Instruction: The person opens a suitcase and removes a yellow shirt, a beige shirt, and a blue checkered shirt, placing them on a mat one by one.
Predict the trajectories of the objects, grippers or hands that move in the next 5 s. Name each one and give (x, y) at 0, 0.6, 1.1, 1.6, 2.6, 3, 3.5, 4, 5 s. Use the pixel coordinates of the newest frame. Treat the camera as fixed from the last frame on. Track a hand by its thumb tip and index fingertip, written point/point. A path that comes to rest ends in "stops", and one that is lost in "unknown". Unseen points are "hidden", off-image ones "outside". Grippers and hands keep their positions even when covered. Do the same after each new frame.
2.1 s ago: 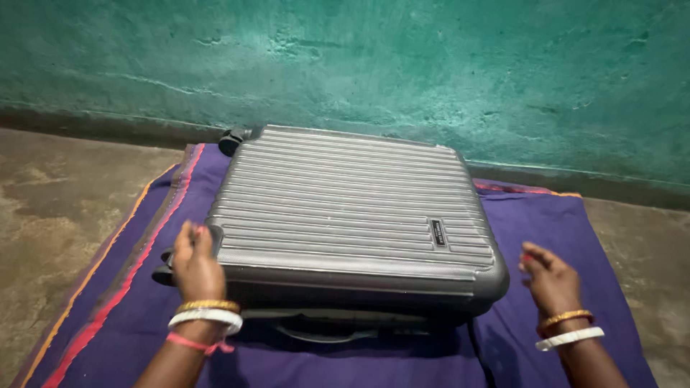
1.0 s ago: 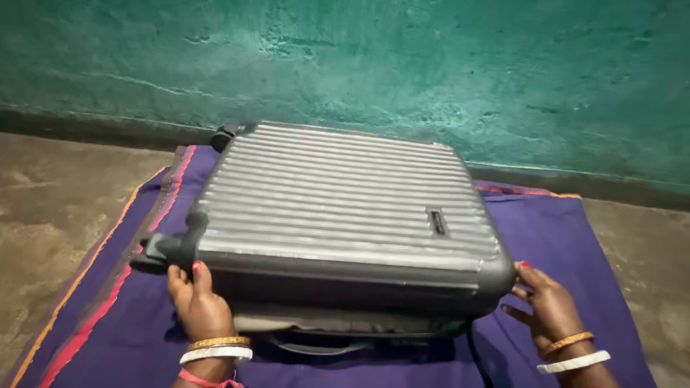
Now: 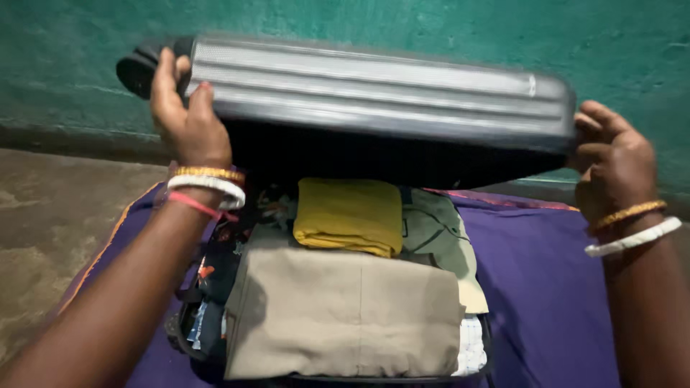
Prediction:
gray hard-shell suitcase (lid): (372, 113) (378, 86) (381, 74) (379, 77) (362, 86) (352, 100) stops
yellow ribbed shirt: (348, 216) (348, 216) (348, 216) (348, 216) (348, 216) (348, 216) (348, 216) (347, 206) (361, 199)
left hand: (202, 85)/(168, 50) (241, 11)/outside unknown
right hand: (575, 151)/(578, 107) (562, 82)/(573, 60) (561, 35)/(570, 14) (552, 62)/(573, 32) (514, 101)/(551, 81) (486, 142)/(509, 128) (400, 197)/(407, 188) (371, 204)/(389, 190) (362, 181)/(367, 174)

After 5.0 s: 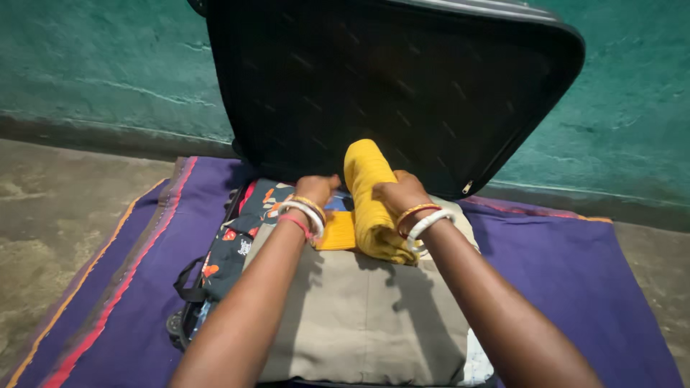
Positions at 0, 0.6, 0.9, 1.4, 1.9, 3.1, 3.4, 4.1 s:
yellow ribbed shirt: (369, 207) (400, 197) (410, 184) (432, 189) (452, 205) (487, 193) (479, 190) (461, 209)
left hand: (334, 177)/(337, 182) (360, 227)/(327, 210) (358, 233)/(333, 211) (357, 190)/(359, 188) (375, 179)/(387, 173) (402, 176)/(424, 165) (404, 175)/(424, 162) (449, 185)/(470, 180)
right hand: (374, 187)/(378, 180) (434, 184)/(425, 183) (455, 173)/(440, 168) (530, 189)/(515, 181) (548, 223)/(528, 191) (585, 223)/(570, 207) (580, 221)/(568, 201) (515, 202)/(516, 191)

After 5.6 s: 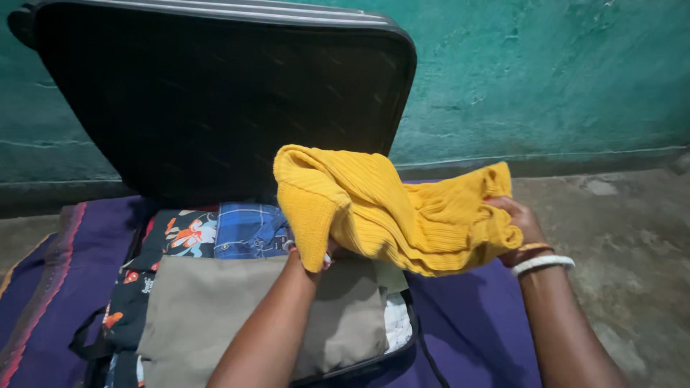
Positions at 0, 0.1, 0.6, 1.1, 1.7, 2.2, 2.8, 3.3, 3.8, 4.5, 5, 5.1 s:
yellow ribbed shirt: (390, 216) (394, 215) (387, 208) (418, 216) (424, 214) (445, 207) (418, 198) (428, 205) (451, 209) (442, 211) (435, 211) (434, 213)
left hand: (315, 184)/(335, 169) (323, 183)/(343, 169) (360, 186)/(378, 174) (384, 198)/(407, 193) (353, 193)/(389, 187) (347, 189)/(394, 199) (376, 176)/(402, 164) (383, 177)/(406, 171) (392, 167)/(424, 181) (417, 210)/(393, 199) (407, 217)/(399, 199) (408, 217)/(397, 200)
right hand: (492, 201)/(475, 195) (476, 197)/(463, 190) (407, 195)/(417, 167) (455, 191)/(448, 165) (481, 217)/(463, 212) (484, 196)/(478, 177) (397, 227)/(415, 178) (462, 195)/(443, 193) (479, 208)/(471, 206) (463, 218)/(471, 208) (452, 225)/(465, 215) (450, 226)/(462, 214)

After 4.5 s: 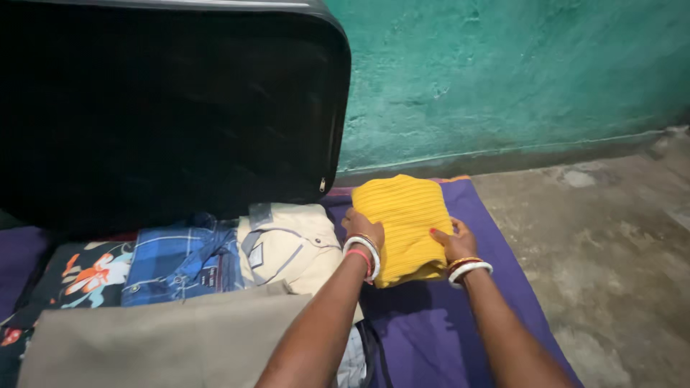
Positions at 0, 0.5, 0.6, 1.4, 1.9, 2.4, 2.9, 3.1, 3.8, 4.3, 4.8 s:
yellow ribbed shirt: (402, 228) (397, 227) (396, 228) (385, 229) (384, 238) stops
beige collared shirt: (291, 254) (291, 254) (291, 254) (291, 254) (291, 254) (291, 254) (291, 254) (291, 254) (291, 254) (304, 253) (299, 243)
left hand: (379, 225)/(353, 213) (369, 232)/(359, 212) (370, 233)/(358, 213) (376, 246)/(352, 217) (368, 254)/(358, 231) (382, 252)/(359, 230) (383, 243)/(384, 236) (366, 240)/(364, 236) (315, 253)/(301, 234) (313, 241)/(300, 233) (292, 219)/(281, 225)
right hand: (432, 230)/(441, 218) (422, 237)/(436, 225) (420, 237)/(434, 224) (404, 240)/(415, 216) (394, 250)/(397, 226) (393, 253)/(396, 232) (383, 243)/(378, 232) (367, 242)/(363, 233) (328, 253)/(346, 256) (328, 250)/(339, 257) (309, 245)/(319, 245)

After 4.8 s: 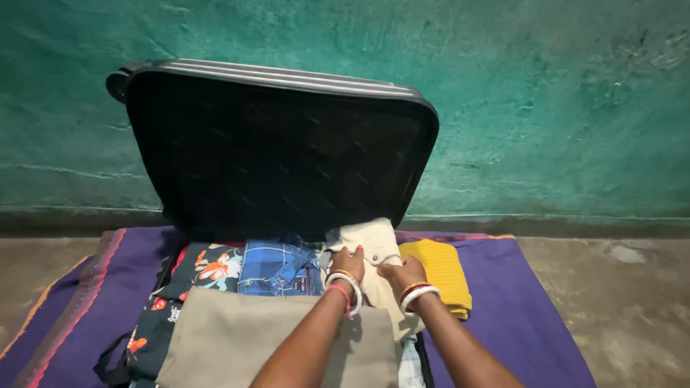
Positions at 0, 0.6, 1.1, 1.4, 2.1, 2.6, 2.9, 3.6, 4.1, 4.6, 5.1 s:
beige collared shirt: (370, 267) (352, 229) (336, 240) (337, 242) (338, 249) (347, 253) (349, 256) (339, 260) (326, 227) (320, 222) (337, 232)
left hand: (361, 248)/(347, 252) (329, 228)/(344, 226) (297, 242)/(320, 234) (299, 234)/(322, 227) (308, 228)/(327, 224) (292, 224)/(311, 224) (299, 216)/(314, 227) (321, 198)/(346, 207) (283, 189)/(329, 187) (260, 187)/(317, 172) (245, 200)/(300, 192)
right hand: (380, 269)/(385, 271) (353, 247)/(363, 230) (321, 253)/(328, 241) (379, 225)/(390, 216) (376, 240)/(366, 239) (379, 236)/(374, 230) (371, 234)/(370, 217) (339, 223)/(337, 216) (315, 211)/(331, 200) (363, 207)/(358, 193) (457, 215)/(442, 205)

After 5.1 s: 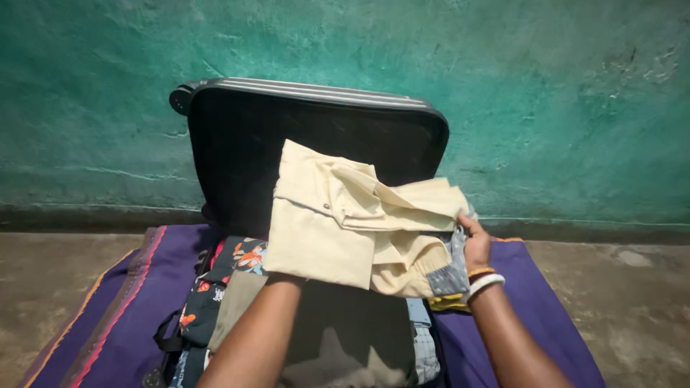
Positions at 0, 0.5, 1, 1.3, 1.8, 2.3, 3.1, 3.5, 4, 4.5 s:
beige collared shirt: (364, 223) (369, 234) (363, 227) (360, 222) (365, 228) (376, 240) (374, 239) (369, 235) (369, 232) (381, 226)
left hand: (285, 197)/(330, 192) (311, 178)/(356, 177) (318, 183)/(359, 183) (314, 183)/(355, 180) (298, 181)/(340, 181) (278, 187)/(314, 192) (290, 207)/(282, 191) (354, 217)/(301, 209) (352, 223)/(305, 214) (299, 197)/(308, 197)
right hand: (469, 211)/(456, 202) (434, 226)/(423, 221) (375, 217)/(372, 214) (367, 214)/(375, 207) (429, 211)/(420, 205) (455, 206)/(442, 197) (451, 193)/(435, 185) (437, 182)/(420, 177) (432, 179)/(414, 171) (472, 177)/(452, 165)

